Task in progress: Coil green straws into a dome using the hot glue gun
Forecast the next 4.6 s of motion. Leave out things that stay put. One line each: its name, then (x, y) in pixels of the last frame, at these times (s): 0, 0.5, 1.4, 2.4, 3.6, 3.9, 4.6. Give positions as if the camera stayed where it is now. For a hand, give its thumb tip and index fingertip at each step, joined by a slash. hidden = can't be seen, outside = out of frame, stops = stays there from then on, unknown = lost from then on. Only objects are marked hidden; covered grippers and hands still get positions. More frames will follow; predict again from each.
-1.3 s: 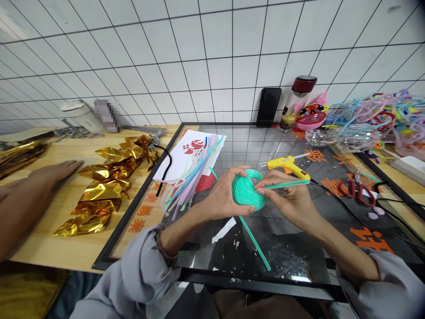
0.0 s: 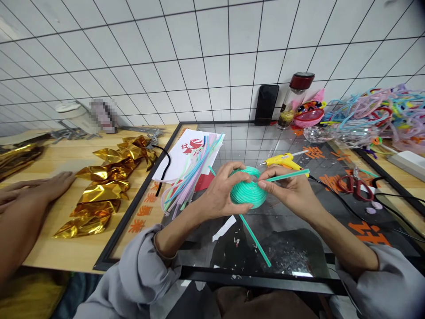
right hand: (256, 183)/(260, 185) (251, 182)/(259, 182) (255, 182)/(259, 184) (261, 175)/(244, 170) (261, 185)/(245, 173) (260, 187)/(245, 176) (257, 192)/(247, 179)

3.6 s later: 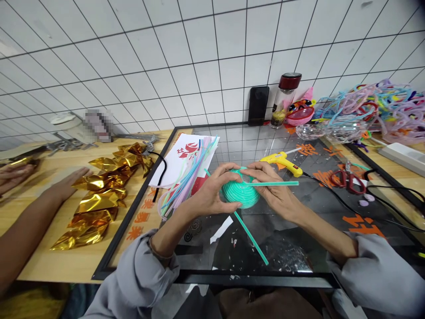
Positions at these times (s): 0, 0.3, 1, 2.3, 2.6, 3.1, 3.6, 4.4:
left hand: (240, 206)/(242, 183) (241, 206)/(243, 183) (241, 206)/(242, 184) (242, 206)/(244, 182) (242, 207)/(244, 184) (242, 206)/(245, 183) (242, 207)/(243, 184) (240, 197)/(242, 186)
right hand: (254, 184)/(238, 173) (253, 187)/(238, 177) (250, 191)/(240, 179) (251, 186)/(244, 184) (249, 186)/(239, 176) (249, 185)/(237, 177) (249, 185)/(238, 177) (247, 187)/(238, 172)

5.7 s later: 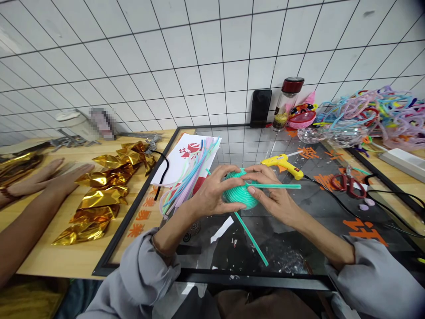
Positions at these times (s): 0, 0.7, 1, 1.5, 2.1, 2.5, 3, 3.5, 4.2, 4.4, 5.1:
left hand: (246, 208)/(244, 185) (244, 207)/(246, 185) (244, 203)/(244, 185) (243, 203)/(245, 185) (240, 202)/(246, 186) (246, 202)/(245, 188) (245, 205)/(244, 192) (246, 206)/(245, 191) (246, 206)/(245, 192) (246, 208)/(245, 193) (244, 199)/(245, 188)
right hand: (249, 189)/(240, 181) (250, 188)/(240, 181) (251, 187)/(245, 179) (251, 182)/(253, 186) (241, 184)/(251, 184) (244, 177)/(251, 178) (242, 180)/(252, 182) (242, 182)/(256, 180) (238, 182)/(254, 179) (239, 183)/(254, 179) (296, 151)/(289, 149)

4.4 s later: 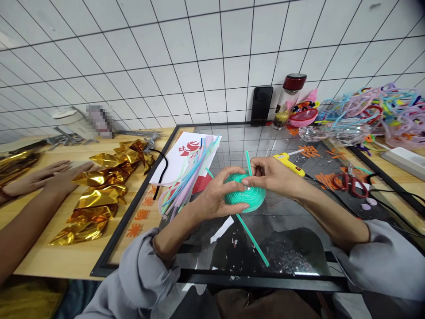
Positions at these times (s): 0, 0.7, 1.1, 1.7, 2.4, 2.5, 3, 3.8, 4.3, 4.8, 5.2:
left hand: (247, 208)/(246, 193) (245, 199)/(245, 187) (242, 198)/(244, 187) (241, 193)/(246, 189) (235, 185)/(246, 183) (236, 185)/(247, 184) (236, 185)/(247, 185) (240, 185)/(246, 186) (244, 195)/(238, 177) (253, 203)/(247, 177) (244, 199)/(246, 173)
right hand: (240, 182)/(255, 178) (299, 150)/(291, 147) (275, 176)/(284, 165) (251, 178)/(260, 161) (241, 183)/(251, 162) (242, 183)/(251, 163) (244, 184)/(251, 166) (244, 185)/(250, 168) (244, 180)/(252, 167) (243, 178)/(253, 167) (258, 169)/(258, 170)

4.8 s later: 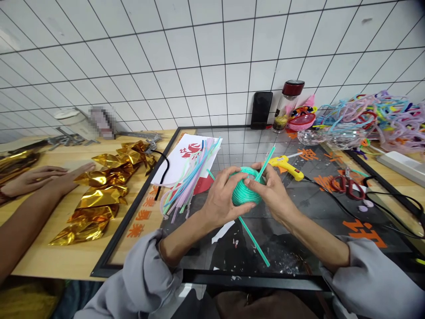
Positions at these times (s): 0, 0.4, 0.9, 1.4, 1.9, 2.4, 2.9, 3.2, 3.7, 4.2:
green coiled straw dome: (247, 186) (246, 186) (246, 187) (241, 184) (243, 183) (242, 184) (248, 193) (248, 196) (249, 198) (248, 200)
yellow hot glue gun: (282, 163) (282, 163) (282, 163) (282, 163) (279, 163) (284, 151) (284, 157) stops
left hand: (253, 203)/(248, 178) (245, 200)/(247, 174) (247, 205)/(250, 178) (241, 197)/(243, 173) (249, 205)/(241, 170) (247, 201)/(238, 168) (246, 215)/(246, 175) (247, 218)/(247, 176) (245, 221)/(246, 177) (240, 224)/(245, 179)
right hand: (244, 179)/(253, 169) (259, 171)/(259, 172) (260, 175)/(260, 179) (270, 180)/(259, 173) (276, 169)/(285, 166) (285, 162)/(292, 157) (282, 167)/(292, 160) (282, 168)/(289, 162) (285, 168)/(291, 163) (285, 168)/(291, 166)

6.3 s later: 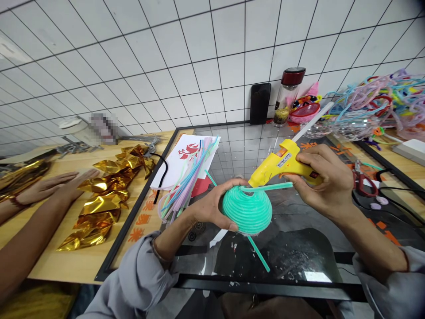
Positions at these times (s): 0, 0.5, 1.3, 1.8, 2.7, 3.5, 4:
green coiled straw dome: (247, 209) (247, 209) (244, 201) (242, 202) (240, 199) (243, 201) (243, 203)
yellow hot glue gun: (281, 162) (282, 163) (285, 154) (281, 161) (275, 162) stops
left hand: (236, 236)/(248, 186) (236, 238)/(250, 188) (237, 230)/(246, 182) (241, 232)/(249, 187) (244, 226)/(250, 182) (245, 230)/(253, 187) (245, 231)/(253, 189)
right hand: (283, 173)/(289, 164) (284, 173)/(289, 163) (284, 165)/(289, 157) (274, 171)/(284, 157) (248, 193)/(252, 188) (252, 195)/(259, 195) (255, 196)/(257, 199)

